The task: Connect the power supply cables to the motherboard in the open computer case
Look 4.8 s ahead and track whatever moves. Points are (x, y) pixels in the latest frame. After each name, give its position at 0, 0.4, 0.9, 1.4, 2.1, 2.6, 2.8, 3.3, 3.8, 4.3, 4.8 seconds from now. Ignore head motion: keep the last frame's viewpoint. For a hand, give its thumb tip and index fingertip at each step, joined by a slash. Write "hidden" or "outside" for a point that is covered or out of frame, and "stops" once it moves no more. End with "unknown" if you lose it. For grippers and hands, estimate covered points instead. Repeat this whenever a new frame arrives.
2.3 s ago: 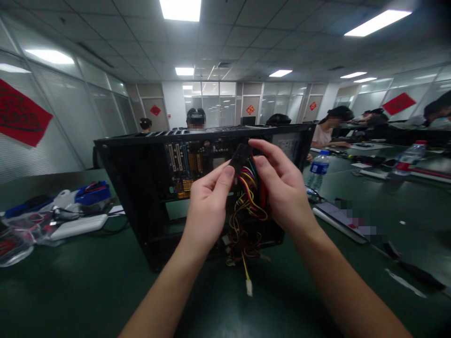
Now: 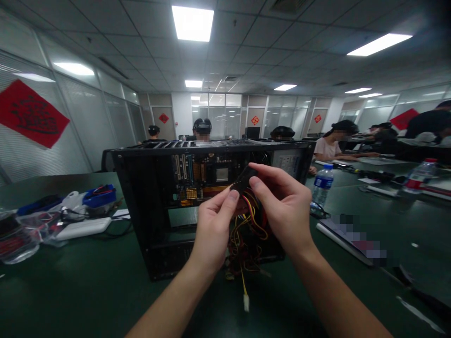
multicolored power supply cable bundle: (248, 207) (250, 211) (247, 214) (234, 211) (237, 212) (241, 209) (239, 213) (229, 230) (231, 228) (233, 224) (232, 223)
left hand: (242, 191)/(251, 186) (242, 196)/(251, 188) (243, 198)/(247, 193) (230, 189)/(238, 200) (230, 195)/(241, 192) (210, 192)/(215, 202) (211, 193)/(214, 209) (210, 210)/(211, 222) (215, 208)/(213, 212) (213, 208)/(209, 210) (215, 206)/(210, 208)
right hand: (251, 180)/(249, 168) (254, 185)/(255, 173) (251, 187)/(252, 175) (233, 191)/(231, 188) (233, 191)/(231, 188) (253, 173)/(251, 170) (245, 183)/(246, 174) (223, 206)/(227, 208) (225, 205)/(228, 208) (228, 200)/(231, 204) (227, 198)/(230, 204)

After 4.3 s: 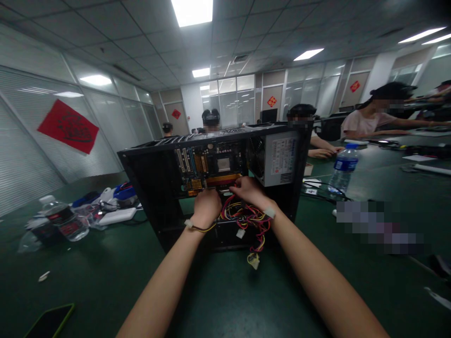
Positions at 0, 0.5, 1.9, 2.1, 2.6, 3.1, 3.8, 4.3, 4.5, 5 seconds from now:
left hand: (216, 196)/(214, 198) (218, 195)/(215, 196) (222, 195)/(219, 206) (220, 196)/(220, 207) (221, 197)/(220, 208) (220, 197)/(220, 206) stops
right hand: (231, 188)/(234, 192) (230, 187)/(233, 192) (229, 185)/(231, 191) (229, 183)/(231, 189) (229, 191)/(233, 194) (228, 192)/(228, 193) (223, 192)/(224, 193) stops

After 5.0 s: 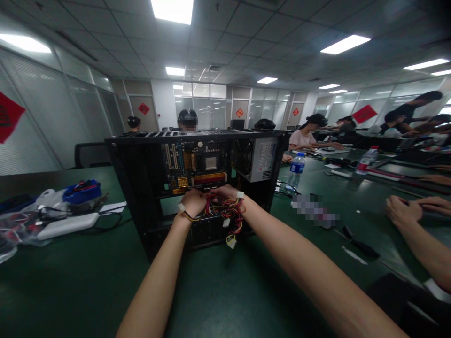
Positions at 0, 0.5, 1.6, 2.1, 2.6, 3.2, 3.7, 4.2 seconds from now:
multicolored power supply cable bundle: (219, 204) (217, 204) (216, 205) (221, 208) (217, 199) (214, 202) (214, 203) (210, 200)
left hand: (206, 195)/(205, 202) (208, 189)/(203, 194) (207, 191)/(203, 196) (211, 192)/(205, 197) (212, 200)/(211, 196) (208, 197)/(208, 190) (210, 199)/(208, 190) (213, 204)/(213, 194)
right hand: (208, 189)/(207, 192) (210, 192)/(213, 197) (219, 189)/(217, 193) (239, 231)/(224, 199) (228, 187)/(223, 189) (232, 200)/(217, 196) (225, 209)/(222, 210) (214, 203)/(212, 199)

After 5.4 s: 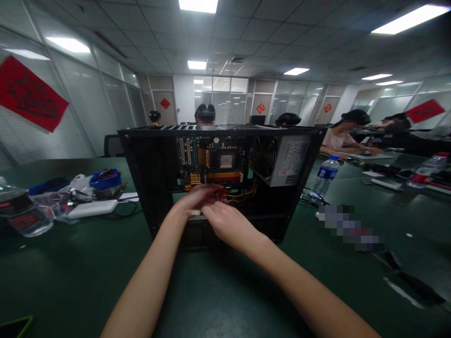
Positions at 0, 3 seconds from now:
multicolored power supply cable bundle: (223, 196) (128, 212)

